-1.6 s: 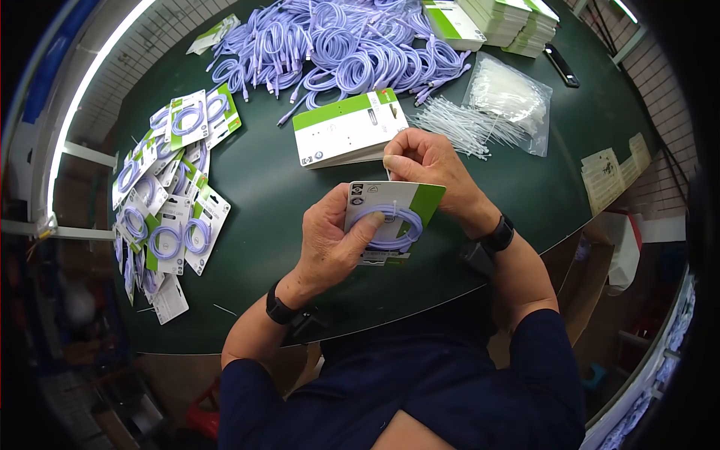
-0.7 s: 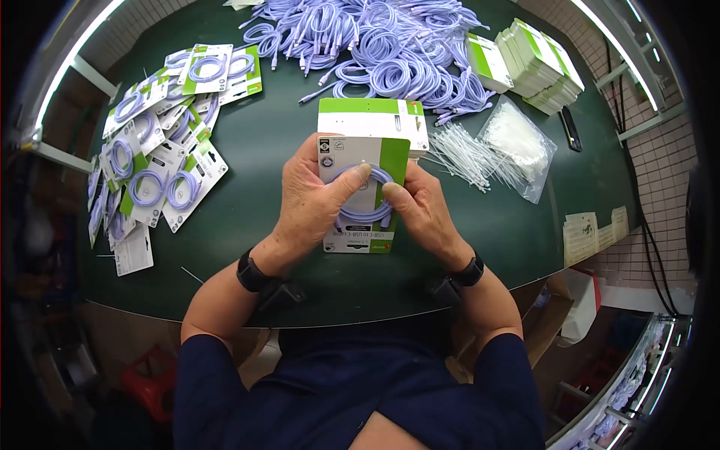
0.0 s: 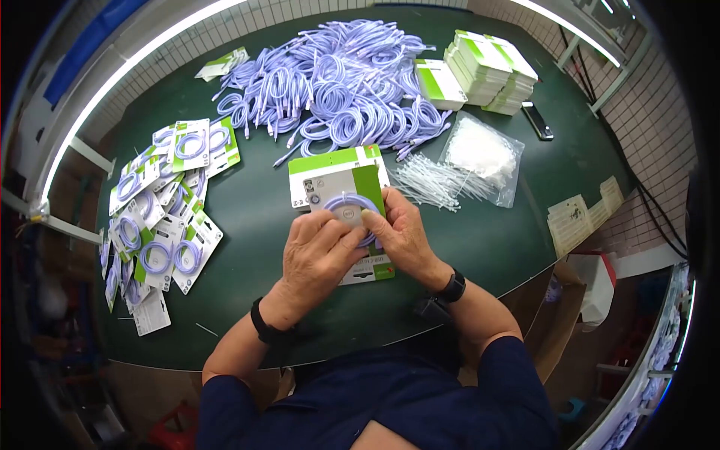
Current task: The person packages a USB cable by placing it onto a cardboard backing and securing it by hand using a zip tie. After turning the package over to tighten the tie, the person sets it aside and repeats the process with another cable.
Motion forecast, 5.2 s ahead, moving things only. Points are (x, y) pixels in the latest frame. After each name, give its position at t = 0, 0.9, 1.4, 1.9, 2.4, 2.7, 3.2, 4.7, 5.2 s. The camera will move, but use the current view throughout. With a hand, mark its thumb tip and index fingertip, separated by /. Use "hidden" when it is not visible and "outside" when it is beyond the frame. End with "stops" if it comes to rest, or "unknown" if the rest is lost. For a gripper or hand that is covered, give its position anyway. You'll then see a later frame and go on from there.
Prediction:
green and white card with coiled purple cable attached: (352, 219) (352, 219) (360, 218) (360, 231) (364, 233) (362, 228) (310, 203) (167, 128) (167, 128)
coiled purple USB cable: hidden hidden hidden hidden hidden hidden hidden (355, 121) (321, 121)
left hand: (357, 249)/(359, 228) (336, 218)/(319, 189) (336, 212)/(336, 196) (341, 234)/(343, 220) (344, 244)/(348, 231) (350, 244)/(349, 229) (285, 218)/(281, 205) (366, 135)/(344, 133) (306, 104)/(312, 116)
right hand: (365, 214)/(363, 206) (362, 216)/(366, 206) (371, 213)/(372, 201) (369, 210)/(363, 211) (372, 208)/(366, 204) (375, 205)/(364, 199) (382, 198)/(378, 205) (369, 211)/(366, 216) (362, 222)/(361, 225)

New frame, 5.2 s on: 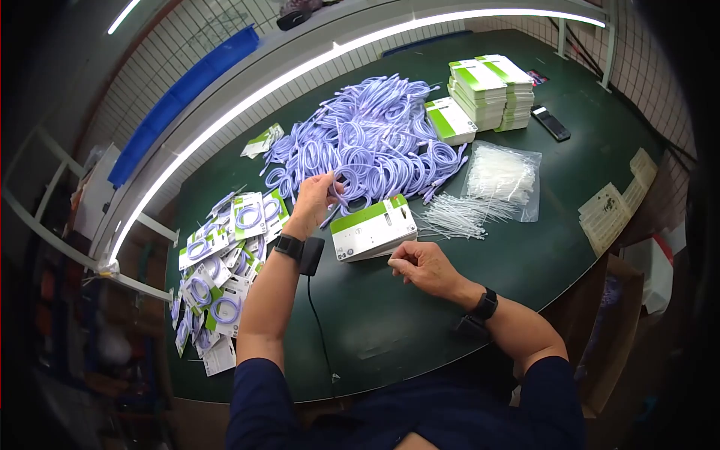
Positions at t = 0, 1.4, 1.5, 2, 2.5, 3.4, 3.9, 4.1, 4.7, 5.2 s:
coiled purple USB cable: (350, 183) (382, 269) (381, 267) (371, 247) (374, 255) (372, 271) (376, 272) (377, 273) (381, 287) (380, 284)
left hand: (334, 172)/(341, 181) (384, 292)/(383, 279) (384, 292)/(383, 279) (366, 264)/(373, 253) (369, 258)/(367, 242) (348, 256)/(368, 247) (349, 255)/(372, 251) (356, 254)/(376, 251) (380, 288)/(384, 265) (382, 284)/(377, 263)
right hand: (391, 263)/(391, 267) (396, 266)/(396, 276) (396, 266)/(396, 275) (372, 312)/(368, 320) (389, 259)/(385, 258) (386, 261)/(373, 249) (388, 259)/(378, 252) (391, 258)/(380, 254) (383, 276)/(393, 286) (386, 284)/(392, 288)

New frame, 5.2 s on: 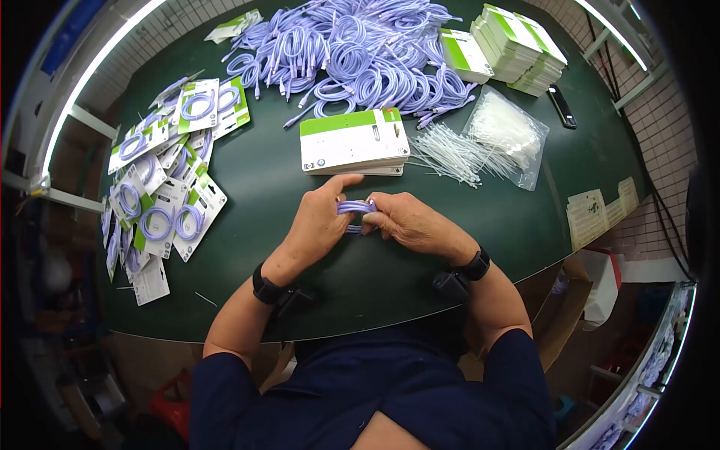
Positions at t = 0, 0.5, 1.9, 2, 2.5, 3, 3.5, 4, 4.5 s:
coiled purple USB cable: (356, 213) (369, 171) (369, 187) (374, 192) (378, 196) (407, 154) (427, 142) (410, 155) (380, 175)
green and white backing card: (353, 139) (353, 139) (353, 139) (353, 139) (353, 139) (353, 139) (362, 136) (373, 217) (366, 215)
left hand: (358, 213)/(355, 184) (403, 226)/(407, 172) (362, 240)/(380, 231) (365, 244)/(381, 238) (363, 236)/(376, 230) (372, 177)/(383, 142) (354, 173)/(354, 114) (344, 219)/(350, 212) (359, 222)/(357, 207)
right hand: (366, 215)/(370, 220) (394, 177)/(381, 186) (390, 220)/(376, 206) (389, 226)/(382, 211) (390, 234)/(388, 218) (411, 187)/(408, 172) (425, 174)/(424, 157) (412, 188)/(414, 175) (375, 201)/(377, 189)

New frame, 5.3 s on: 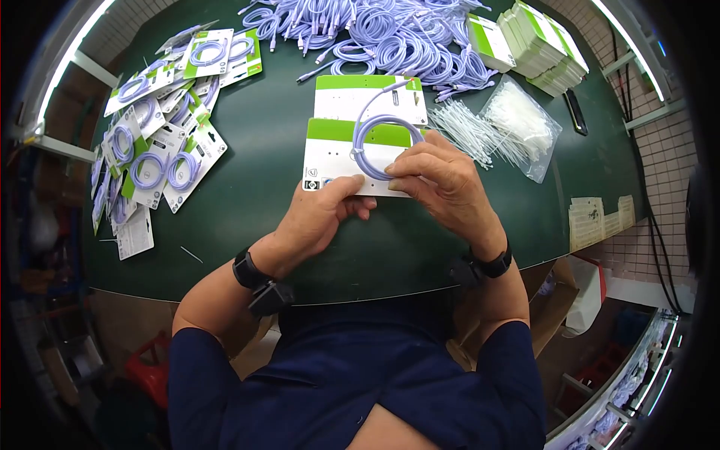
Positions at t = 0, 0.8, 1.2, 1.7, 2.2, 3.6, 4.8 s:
coiled purple USB cable: (387, 146) (374, 129) (367, 134) (372, 135) (368, 122) (376, 52) (388, 10)
green and white backing card: (362, 157) (367, 134) (362, 144) (369, 140) (368, 120) (372, 73) (376, 14)
left hand: (359, 177)/(367, 168) (377, 149)/(378, 140) (359, 141)/(355, 132) (362, 138)/(362, 130) (362, 130)/(363, 126) (349, 85)/(341, 62) (377, 37)/(371, 24)
right hand: (396, 186)/(394, 172) (382, 162)/(380, 148) (375, 177)/(373, 159) (373, 172)/(374, 159) (374, 163)/(373, 152) (272, 224)/(288, 207) (314, 160)/(299, 151)

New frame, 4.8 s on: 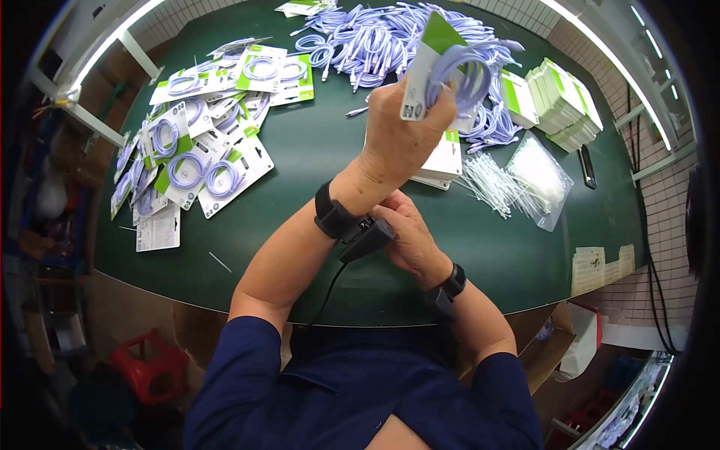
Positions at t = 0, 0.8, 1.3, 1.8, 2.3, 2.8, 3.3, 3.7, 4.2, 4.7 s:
coiled purple USB cable: (459, 79) (499, 115) (387, 52) (407, 72) (426, 92) (394, 78) (406, 97) (412, 102) (410, 99) (390, 121)
green and white backing card: (435, 70) (475, 98) (364, 59) (438, 120) (403, 110) (393, 83) (396, 93) (409, 104) (413, 113) (411, 137)
left hand: (447, 100)/(444, 87) (491, 135)/(484, 123) (385, 72)/(376, 68) (426, 127)/(432, 104) (412, 118)/(413, 98) (386, 92)/(395, 82) (403, 109)/(393, 106) (410, 113)/(404, 109) (408, 106)/(395, 93) (385, 130)/(376, 124)
right hand: (371, 195)/(355, 184) (360, 221)/(341, 204) (346, 231)/(332, 201) (333, 225)/(333, 224) (330, 241)/(341, 220) (341, 252)/(345, 212) (434, 175)/(430, 159) (353, 241)/(357, 217) (361, 240)/(366, 231) (469, 160)/(464, 164)

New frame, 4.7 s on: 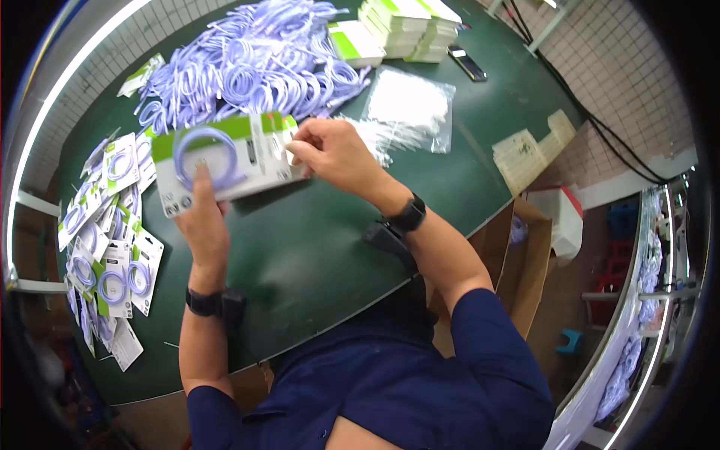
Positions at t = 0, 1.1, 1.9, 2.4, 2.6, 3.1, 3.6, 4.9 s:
coiled purple USB cable: (206, 159) (234, 179) (245, 198) (309, 262) (319, 264) (347, 283) (347, 284) (351, 279)
green and white backing card: (225, 163) (249, 181) (256, 195) (292, 252) (293, 254) (301, 275) stops
white zip tie: hidden hidden (346, 107) (304, 154) (302, 172) (311, 213) (297, 228) (295, 243)
left hand: (203, 171)/(199, 168) (225, 182)/(223, 180) (238, 199)/(233, 192) (287, 262)/(287, 237) (286, 261)/(288, 238) (286, 275)/(294, 257) (285, 278)/(293, 260) (292, 274)/(297, 254)
right hand: (287, 146)/(289, 151) (348, 142)/(354, 139) (341, 119)/(339, 118) (305, 156)/(302, 148) (298, 168)/(290, 157) (295, 222)/(282, 213) (289, 242)/(277, 230) (298, 251)/(285, 243)

